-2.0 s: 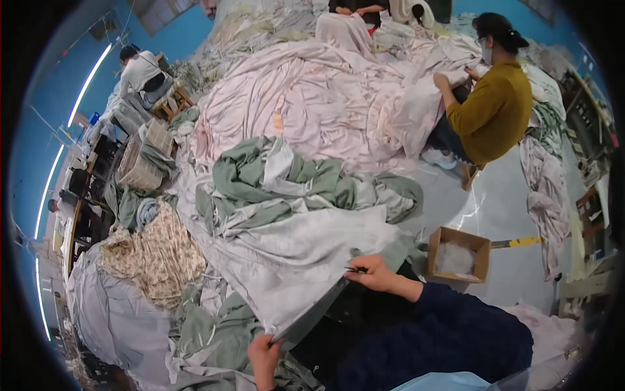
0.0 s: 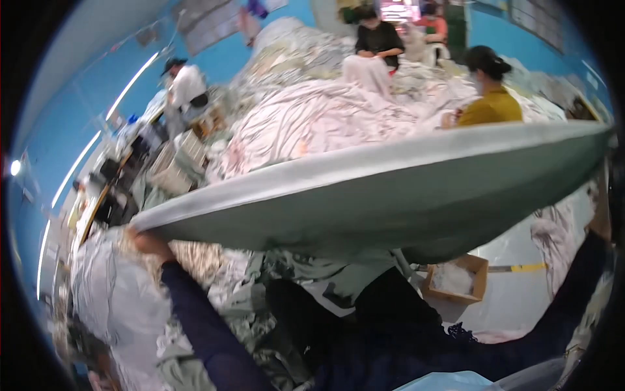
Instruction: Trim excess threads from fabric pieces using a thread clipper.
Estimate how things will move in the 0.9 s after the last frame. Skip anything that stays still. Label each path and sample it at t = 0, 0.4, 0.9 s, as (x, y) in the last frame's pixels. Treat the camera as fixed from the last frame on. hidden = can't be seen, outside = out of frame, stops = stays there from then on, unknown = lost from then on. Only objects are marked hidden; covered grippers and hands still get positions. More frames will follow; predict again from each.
green and pale gray fabric piece: (381, 195) (345, 203) (424, 262)
small black thread clipper: hidden (564, 108) (563, 129)

